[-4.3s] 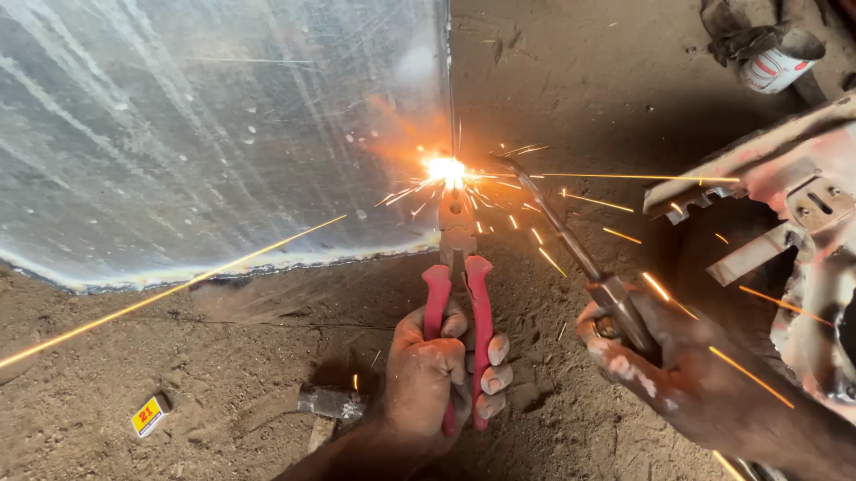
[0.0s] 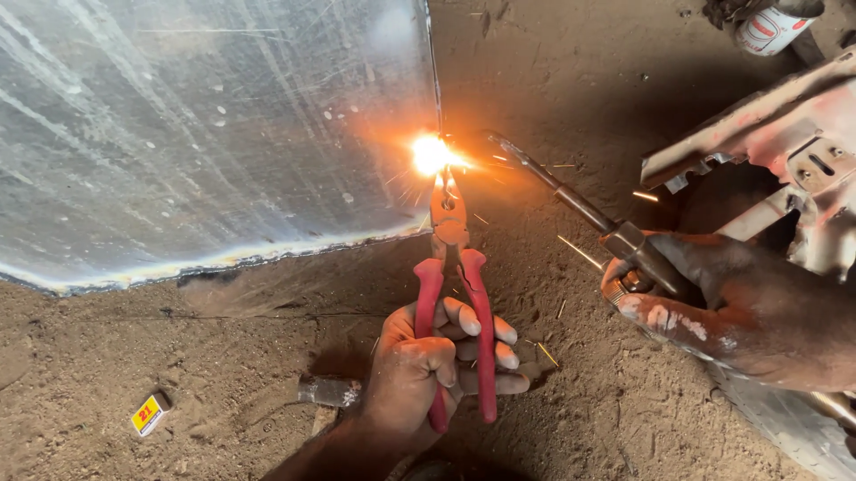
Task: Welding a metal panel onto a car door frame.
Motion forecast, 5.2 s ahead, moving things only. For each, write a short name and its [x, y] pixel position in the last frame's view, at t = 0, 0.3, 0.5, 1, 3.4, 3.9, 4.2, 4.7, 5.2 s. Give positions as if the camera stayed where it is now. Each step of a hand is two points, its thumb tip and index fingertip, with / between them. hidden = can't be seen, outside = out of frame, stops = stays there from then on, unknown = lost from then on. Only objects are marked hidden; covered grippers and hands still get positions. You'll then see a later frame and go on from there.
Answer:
red-handled pliers: [451, 281] [453, 274] [445, 276] [444, 282] [464, 345] [460, 349] [456, 353] [422, 373] [417, 379]
gas welding torch: hidden [628, 237] [615, 237] [609, 241] hidden hidden hidden [602, 259] [601, 255]
left hand: [447, 378]/[472, 325] [445, 378]/[475, 320] [441, 383]/[473, 325] [434, 383]/[470, 329] [439, 410]/[466, 394] [439, 411]/[463, 395] [446, 415]/[449, 406] [413, 409]/[408, 397] [402, 419]/[406, 379]

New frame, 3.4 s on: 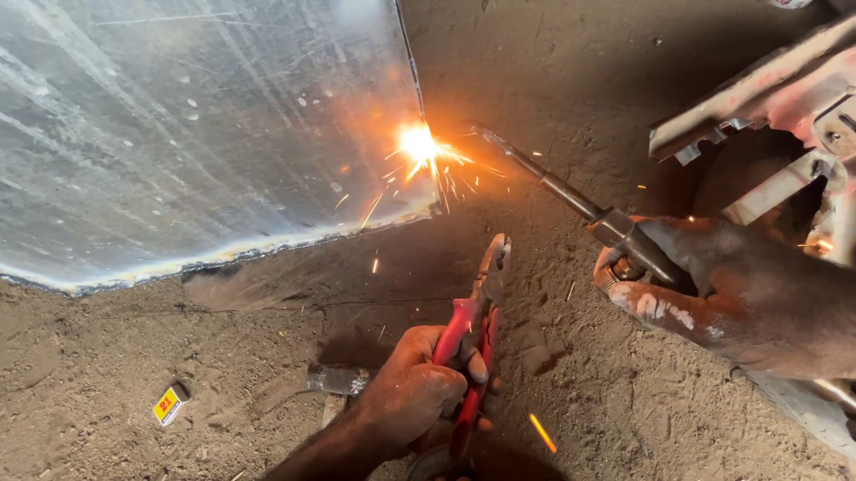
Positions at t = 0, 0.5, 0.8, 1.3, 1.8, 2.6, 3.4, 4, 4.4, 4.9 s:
red-handled pliers: [476, 327] [473, 332] [472, 337] [444, 359] stops
left hand: [454, 392]/[481, 376] [454, 394]/[478, 377] [464, 397]/[467, 389] [437, 394]/[432, 382] [427, 404]/[430, 365] [431, 414]/[446, 359] [449, 432]/[450, 355] [443, 417]/[448, 359] [435, 417]/[448, 359] [436, 416]/[446, 357]

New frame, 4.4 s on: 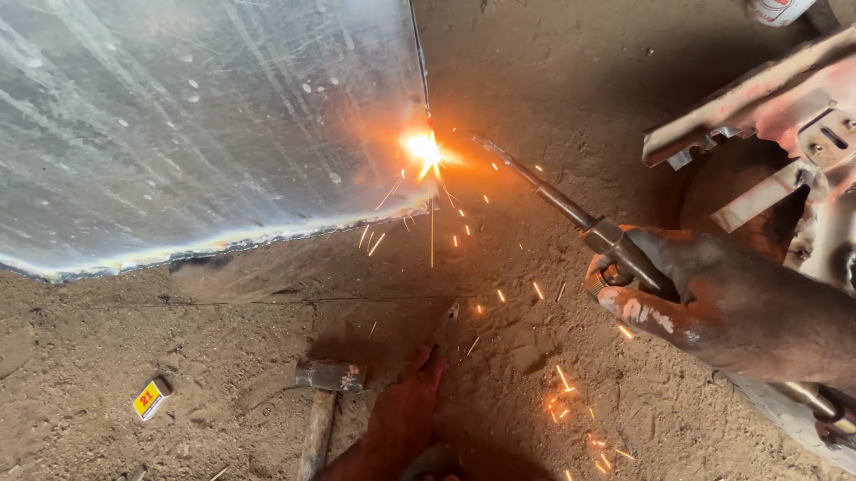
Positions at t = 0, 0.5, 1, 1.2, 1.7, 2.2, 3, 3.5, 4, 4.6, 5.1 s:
red-handled pliers: [429, 359] [430, 359] [429, 357] [428, 355] [428, 357] [429, 355] [428, 351] [426, 355] [430, 343] [434, 331] [433, 327]
left hand: [422, 412]/[437, 355] [423, 411]/[436, 353] [425, 417]/[435, 349] [424, 414]/[432, 383] [425, 414]/[433, 346] [420, 411]/[430, 350] [437, 428]/[436, 346] [433, 424]/[431, 350] [414, 397]/[424, 392] [407, 397]/[436, 385] [405, 394]/[436, 382]
right hand: [595, 308]/[609, 299] [597, 308]/[608, 300] [601, 303]/[605, 295] [596, 302]/[607, 297] [599, 301]/[618, 300] [597, 299]/[601, 282] [606, 296]/[606, 283] [590, 302]/[608, 298] [588, 296]/[602, 290] [606, 300]/[600, 282] [608, 298]/[606, 288]

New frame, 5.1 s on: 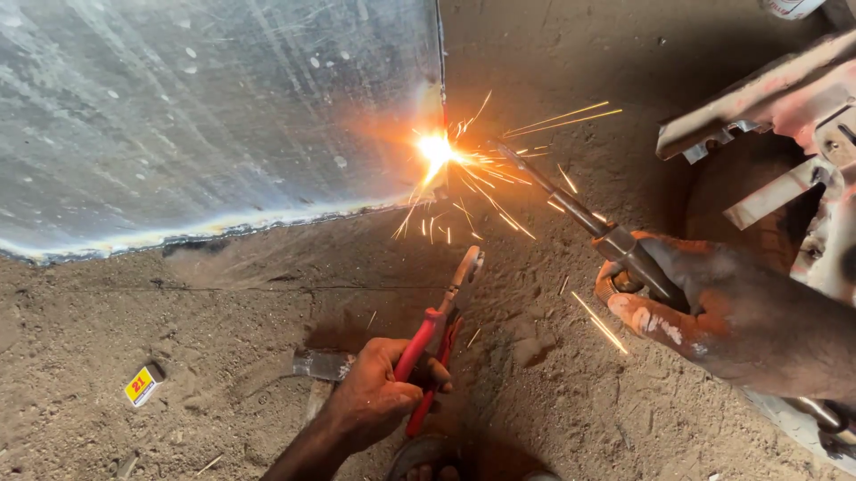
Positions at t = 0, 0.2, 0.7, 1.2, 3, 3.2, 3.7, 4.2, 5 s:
red-handled pliers: [437, 330] [437, 329] [438, 330] [439, 329] [431, 283] [428, 257] [412, 239] [414, 228] [418, 235]
gas welding torch: [615, 243] [615, 242] [613, 243] [616, 240] [812, 229] [716, 264] [650, 269] [640, 248] [623, 214]
left hand: [408, 398]/[439, 386] [406, 401]/[437, 387] [407, 405]/[439, 390] [406, 404]/[440, 390] [409, 371]/[465, 313] [411, 347]/[453, 288] [429, 328]/[417, 276] [418, 321]/[446, 256] [433, 332]/[430, 277]
right hand: [619, 305]/[616, 295] [614, 310]/[609, 286] [615, 306]/[614, 300] [611, 304]/[622, 301] [836, 244]/[799, 253] [729, 279]/[707, 291] [657, 343]/[645, 298] unknown

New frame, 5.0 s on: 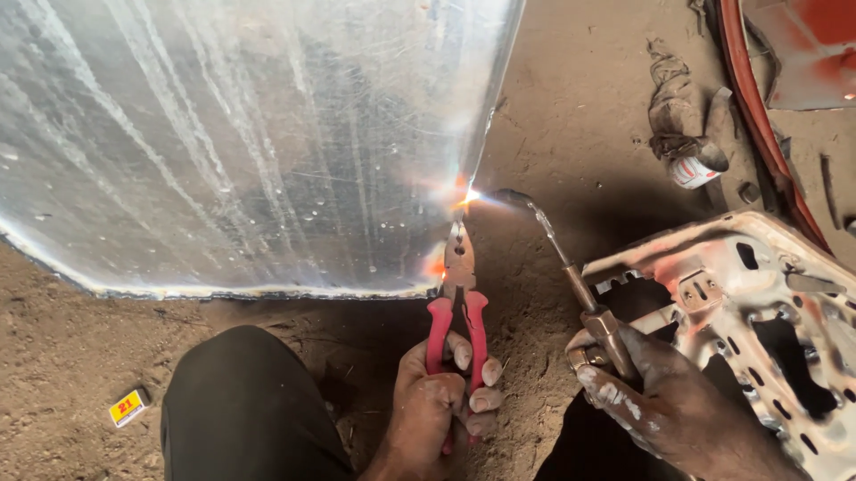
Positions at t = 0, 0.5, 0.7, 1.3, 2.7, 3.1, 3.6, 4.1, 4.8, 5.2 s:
left hand: [462, 405]/[464, 357] [461, 409]/[463, 363] [457, 408]/[459, 364] [450, 409]/[452, 368] stops
right hand: [582, 378]/[583, 350] [588, 380]/[588, 339] [589, 384]/[588, 341] [588, 385]/[589, 363] [577, 371]/[584, 324] [567, 369]/[579, 327] [568, 372]/[579, 333] [566, 374]/[578, 341] [562, 374]/[574, 333] [563, 372]/[568, 338]

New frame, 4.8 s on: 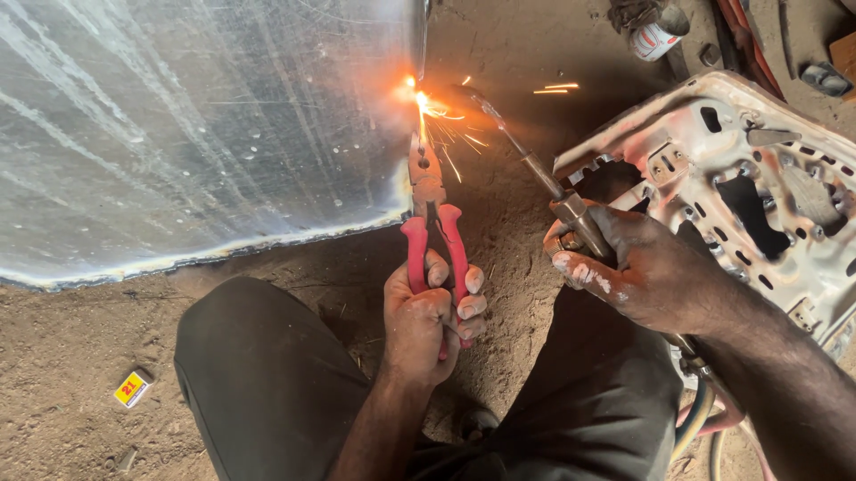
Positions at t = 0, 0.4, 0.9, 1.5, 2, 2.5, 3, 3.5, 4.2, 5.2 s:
right hand: [546, 262]/[555, 225] [547, 259]/[549, 230] [556, 268]/[567, 221] [551, 266]/[554, 236] [549, 265]/[557, 227] [551, 268]/[553, 235] [555, 269]/[565, 244] [554, 271]/[566, 254] [553, 272]/[562, 239] [550, 273]/[564, 258]

